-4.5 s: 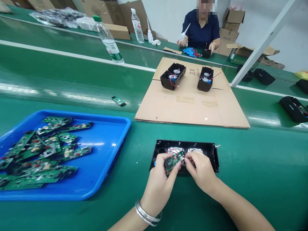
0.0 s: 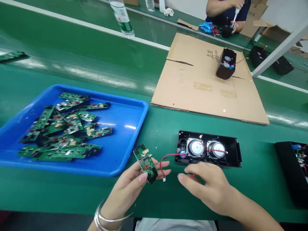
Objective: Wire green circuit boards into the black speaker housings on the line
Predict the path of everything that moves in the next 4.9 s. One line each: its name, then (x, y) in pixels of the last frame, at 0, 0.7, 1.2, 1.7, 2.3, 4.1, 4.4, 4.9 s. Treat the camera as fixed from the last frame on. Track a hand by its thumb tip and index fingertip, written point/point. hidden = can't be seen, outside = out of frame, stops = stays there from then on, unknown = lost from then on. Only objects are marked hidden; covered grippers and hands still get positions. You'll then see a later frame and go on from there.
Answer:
green circuit board: (146, 164) (144, 162) (142, 168) (146, 167) (148, 165) (194, 176) (192, 159) (195, 154)
left hand: (150, 171)/(158, 163) (146, 171)/(156, 163) (149, 169)/(154, 151) (152, 169)/(158, 150) (138, 177)/(153, 155) (201, 177)/(194, 166) (197, 164)/(195, 150) (201, 161)/(199, 147)
right hand: (193, 184)/(178, 184) (156, 192)/(154, 194) (152, 167)/(152, 178) (155, 168)/(155, 180) (158, 172)/(153, 171) (198, 160)/(203, 162) (204, 155)/(203, 159) (205, 155)/(201, 159)

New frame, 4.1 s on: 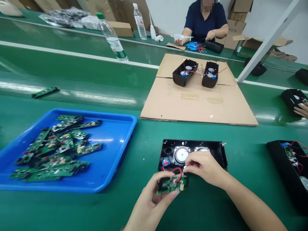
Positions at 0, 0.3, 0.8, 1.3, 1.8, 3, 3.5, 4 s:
green circuit board: (172, 184) (173, 167) (176, 162) (177, 161) (175, 169) (182, 159) (183, 161) (182, 162)
left hand: (179, 184)/(175, 174) (177, 172)/(177, 157) (182, 168)/(182, 154) (179, 166)/(183, 154) (177, 170)/(185, 161) (184, 163)/(181, 157) (184, 164)/(183, 160) (185, 164)/(184, 159)
right hand: (182, 168)/(187, 170) (188, 161)/(185, 166) (187, 162)/(185, 166) (187, 162)/(184, 163) (183, 161)/(182, 162) (192, 156)/(188, 159) (192, 157)/(189, 162) (195, 157)/(192, 159)

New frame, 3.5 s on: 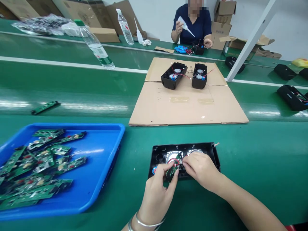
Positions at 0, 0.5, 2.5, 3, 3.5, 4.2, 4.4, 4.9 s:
black speaker housing: (174, 75) (174, 75) (187, 159) (185, 161) (183, 163) stops
green circuit board: (46, 107) (46, 107) (46, 107) (53, 100) (92, 116) (121, 170) (121, 175) (123, 179)
left hand: (175, 170)/(175, 165) (177, 169)/(175, 165) (159, 185)/(160, 159) (79, 95)/(77, 91) (100, 117)/(102, 109) (128, 172)/(130, 161) (128, 175)/(136, 157) (137, 180)/(126, 174)

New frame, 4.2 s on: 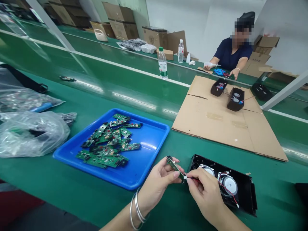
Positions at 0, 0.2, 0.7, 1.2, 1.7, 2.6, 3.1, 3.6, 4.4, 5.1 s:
green circuit board: (176, 168) (173, 172) (172, 176) (175, 179) (176, 181) (174, 184) (178, 200) (200, 203) (206, 185) (211, 184)
left hand: (182, 172)/(177, 162) (182, 175)/(179, 160) (182, 182)/(172, 172) (177, 184)/(179, 169) (177, 186)/(181, 171) (175, 187)/(180, 178) (180, 203)/(182, 189) (208, 202)/(203, 193) (209, 191)/(206, 176) (212, 189)/(216, 175)
right hand: (190, 177)/(186, 181) (185, 183)/(181, 190) (186, 180)/(184, 187) (183, 183)/(182, 189) (186, 183)/(183, 187) (185, 187)/(180, 185) (213, 197)/(204, 194) (238, 190)/(229, 188) (221, 186)/(215, 190) (220, 192)/(213, 192)

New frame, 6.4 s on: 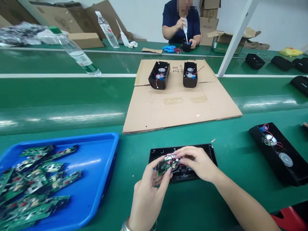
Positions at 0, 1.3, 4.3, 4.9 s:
black speaker housing: (159, 74) (159, 74) (183, 171) (180, 173)
left hand: (170, 169)/(165, 158) (175, 170)/(174, 154) unknown
right hand: (180, 160)/(173, 160) (183, 166)/(179, 171) (144, 192)/(137, 190) (145, 174)/(143, 174)

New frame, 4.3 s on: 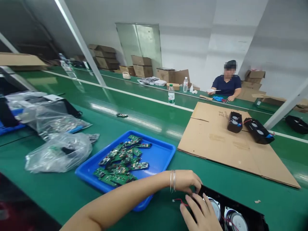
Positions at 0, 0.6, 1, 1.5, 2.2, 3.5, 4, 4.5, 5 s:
green circuit board: hidden (134, 140) (150, 156) (186, 195) (187, 204) (206, 218) (205, 213) (207, 211) (209, 214)
right hand: (188, 213)/(182, 208) (206, 192)/(201, 192) (201, 196)/(197, 202) (195, 200)/(189, 204) (195, 208)/(190, 205) (245, 230)/outside (222, 213)/(219, 219) (221, 212)/(215, 217) (220, 214)/(216, 222)

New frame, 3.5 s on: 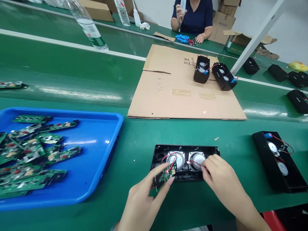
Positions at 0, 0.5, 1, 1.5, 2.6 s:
left hand: (172, 177)/(172, 164) (169, 174)/(169, 162) (170, 172)/(174, 160) (173, 173)/(177, 160) (175, 175)/(184, 167)
right hand: (203, 167)/(201, 175) (183, 165)/(180, 170) (181, 164)/(176, 169) (180, 167)/(177, 173) (181, 166)/(176, 166)

